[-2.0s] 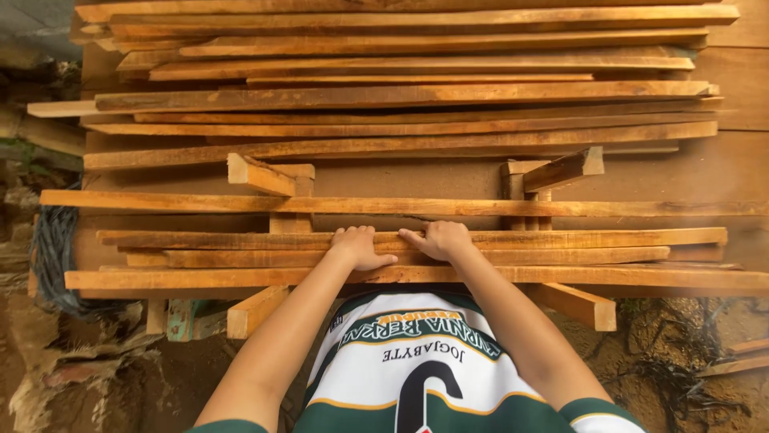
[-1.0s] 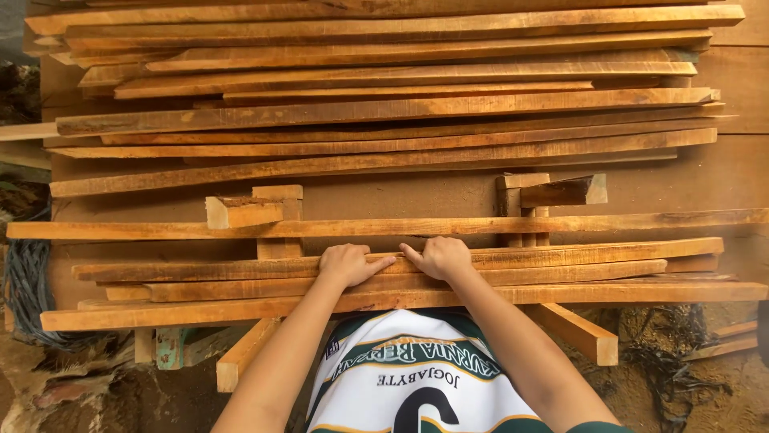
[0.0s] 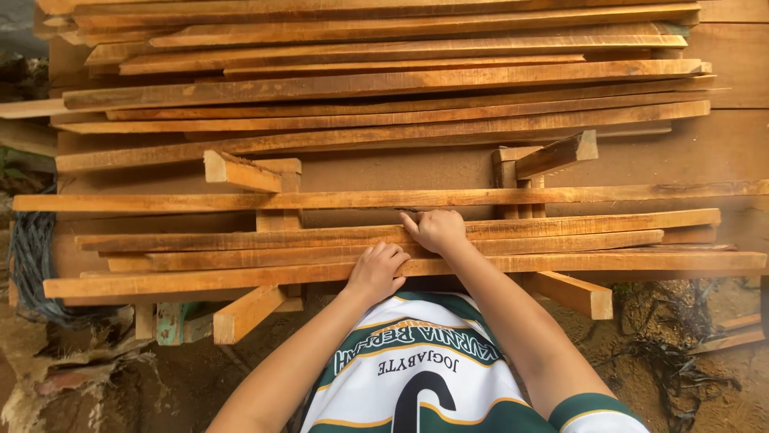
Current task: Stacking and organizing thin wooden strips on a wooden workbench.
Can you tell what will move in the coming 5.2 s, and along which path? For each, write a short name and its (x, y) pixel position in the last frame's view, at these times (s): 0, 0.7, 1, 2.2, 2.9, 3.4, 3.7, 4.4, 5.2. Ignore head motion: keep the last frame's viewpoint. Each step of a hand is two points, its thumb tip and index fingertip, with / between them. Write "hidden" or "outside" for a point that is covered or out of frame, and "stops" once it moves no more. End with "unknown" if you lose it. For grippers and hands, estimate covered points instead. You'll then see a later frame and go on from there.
pale wooden strip: (34, 108) (34, 108) (34, 108) (382, 84) (393, 70) (414, 165) (412, 246) (408, 255) (412, 257)
gray-brown wooden strip: (384, 83) (384, 83) (384, 83) (388, 116) stops
left hand: (404, 280)/(407, 258) (418, 269)/(404, 261) (398, 146)/(395, 138) (347, 99)/(338, 85) (358, 88)/(354, 68) (365, 185)/(347, 157) (377, 261)/(368, 236) (386, 281)/(372, 248) (381, 277)/(371, 252)
right hand: (402, 217)/(421, 226) (399, 214)/(419, 223) (421, 140)/(430, 135) (440, 95)/(447, 75) (423, 80)/(445, 67) (468, 183)/(478, 153) (456, 259)/(460, 234) (442, 265)/(449, 244) (442, 268)/(448, 252)

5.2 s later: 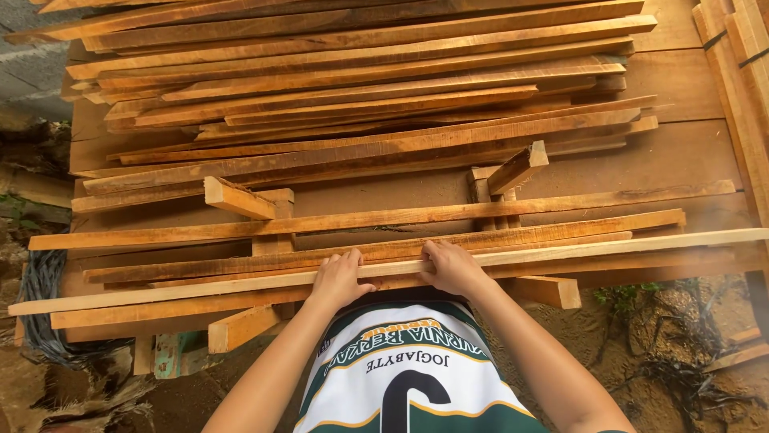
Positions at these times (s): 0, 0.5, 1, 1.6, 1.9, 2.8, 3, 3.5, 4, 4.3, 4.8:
pale wooden strip: (396, 268) (391, 263) (391, 265) (386, 266) stops
left hand: (368, 289)/(358, 266) (371, 290)/(361, 258) (367, 297)/(362, 257) (369, 295)/(363, 255) (368, 295)/(362, 256) (371, 275)/(366, 258) (371, 280)/(368, 268) (373, 274)/(371, 255) (378, 297)/(369, 259) stops
right hand: (425, 277)/(429, 260) (413, 271)/(417, 254) (410, 293)/(412, 252) (398, 262)/(408, 238) (385, 255)/(395, 239) (392, 272)/(394, 259) (390, 279)/(396, 266) (386, 273)/(387, 254) (388, 265)/(389, 254) (385, 260)/(390, 243) (391, 273)/(393, 255)

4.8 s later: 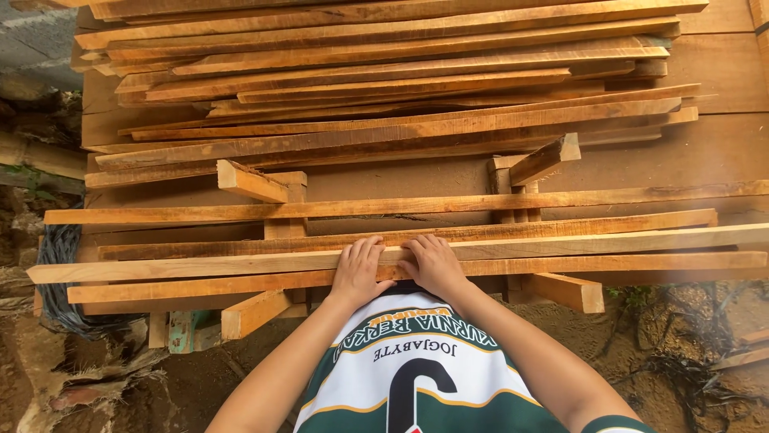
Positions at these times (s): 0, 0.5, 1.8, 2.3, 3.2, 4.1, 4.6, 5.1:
long orange wooden strip: (406, 206) (406, 206) (406, 206) (406, 206) (402, 226) (397, 239) stops
left hand: (390, 284)/(383, 247) (388, 273)/(383, 258) (391, 280)/(390, 249) (392, 281)/(389, 250) (372, 238)/(369, 218) (378, 258)/(367, 236) (376, 260)/(363, 237) (374, 259)/(369, 232)
right hand: (403, 264)/(406, 246) (404, 269)/(409, 259) (401, 259)/(403, 245) (406, 241)/(410, 239) (421, 232)/(425, 213) (417, 246)/(425, 231) (415, 248)/(425, 230) (407, 247)/(414, 228)

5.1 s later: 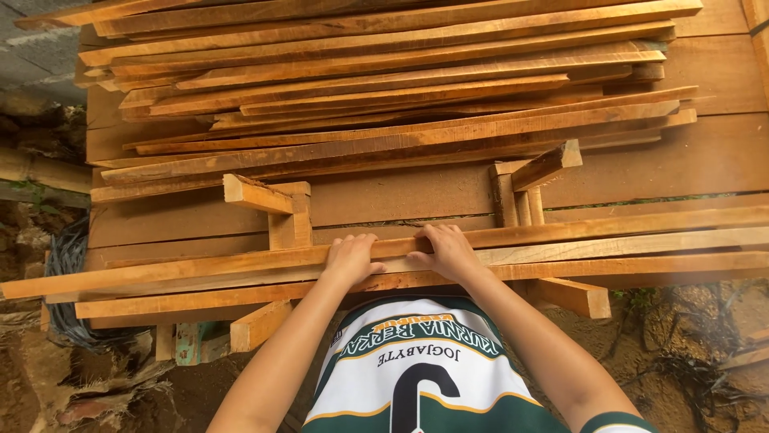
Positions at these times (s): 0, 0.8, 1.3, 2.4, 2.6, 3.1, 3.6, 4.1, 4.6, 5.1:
left hand: (380, 268)/(374, 241) (399, 278)/(377, 234) (396, 275)/(377, 242) (396, 276)/(379, 247) (396, 275)/(379, 245) (393, 274)/(383, 250) (392, 273)/(380, 238) (397, 285)/(379, 243) (390, 298)/(378, 242) (392, 294)/(379, 241)
right hand: (412, 256)/(419, 236) (404, 250)/(416, 242) (398, 238)/(418, 243) (411, 256)/(420, 243) (411, 261)/(421, 247) (416, 260)/(420, 241) (414, 256)/(416, 238) (405, 258)/(413, 241) (395, 240)/(427, 250) (397, 236)/(422, 240)

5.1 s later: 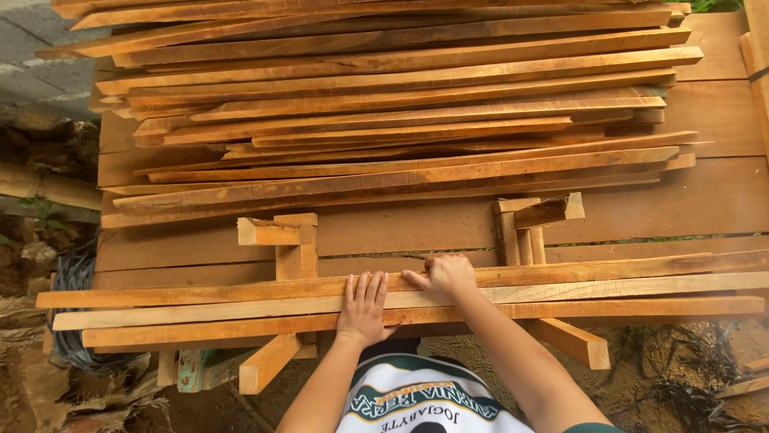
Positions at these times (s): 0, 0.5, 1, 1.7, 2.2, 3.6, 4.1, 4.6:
pale wooden strip: (406, 300) (406, 300) (406, 300) (406, 300) (422, 300) (417, 241) (419, 246) (466, 243)
long orange wooden strip: (402, 281) (403, 280) (405, 281) (420, 284) (419, 281) (415, 225) (414, 228) (466, 225)
orange wooden strip with square end: (417, 315) (417, 315) (417, 315) (417, 315) (427, 315) (419, 256) (418, 258) (437, 260)
left hand: (397, 326)/(386, 274) (403, 323)/(389, 274) (398, 325)/(396, 280) (398, 330)/(400, 284) (341, 319)/(351, 318) (401, 273)/(374, 232) (413, 269)/(377, 232) (606, 251)/(586, 225)
right hand: (405, 273)/(429, 276) (420, 266)/(434, 267) (416, 262)/(435, 273) (458, 296)/(458, 278) (521, 301)/(504, 304) (453, 257)/(467, 228) (469, 243)/(478, 217) (684, 272)/(694, 255)

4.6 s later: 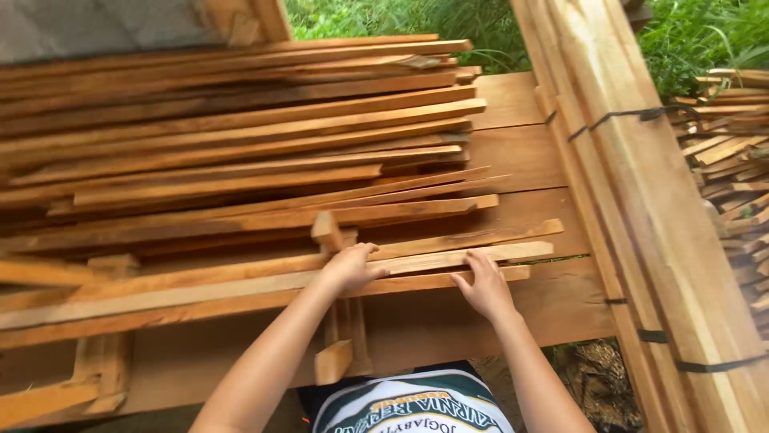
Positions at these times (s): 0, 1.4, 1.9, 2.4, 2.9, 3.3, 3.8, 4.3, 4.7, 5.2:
pale wooden strip: (228, 289) (293, 272) (283, 278) (270, 283) stops
long orange wooden strip: (228, 272) (308, 255) (308, 255) (330, 240) (285, 257) (277, 256) (295, 244) (300, 244) (307, 235) (298, 244)
orange wooden strip with square end: (228, 309) (293, 294) (276, 298) stops
saw-marked orange wooden strip: hidden (505, 237) (505, 237) (505, 237) (494, 235) (487, 234) (486, 224) (488, 225) stops
left hand: (385, 272)/(376, 251) (436, 280)/(412, 223) (434, 275)/(414, 223) (450, 258)/(415, 222) (439, 238)/(417, 219) (433, 233)/(413, 224) (487, 219)/(475, 207) (486, 226)/(475, 223) (495, 203)/(486, 195) (460, 215)/(453, 208)
right hand: (453, 278)/(463, 260) (523, 244)/(519, 243) (505, 238)/(503, 235) (547, 199)/(559, 195) (481, 215)/(485, 215) (488, 207)/(481, 213) (493, 208)/(483, 218) (492, 206)/(480, 215) (491, 226)/(486, 218) (489, 231)/(487, 208)

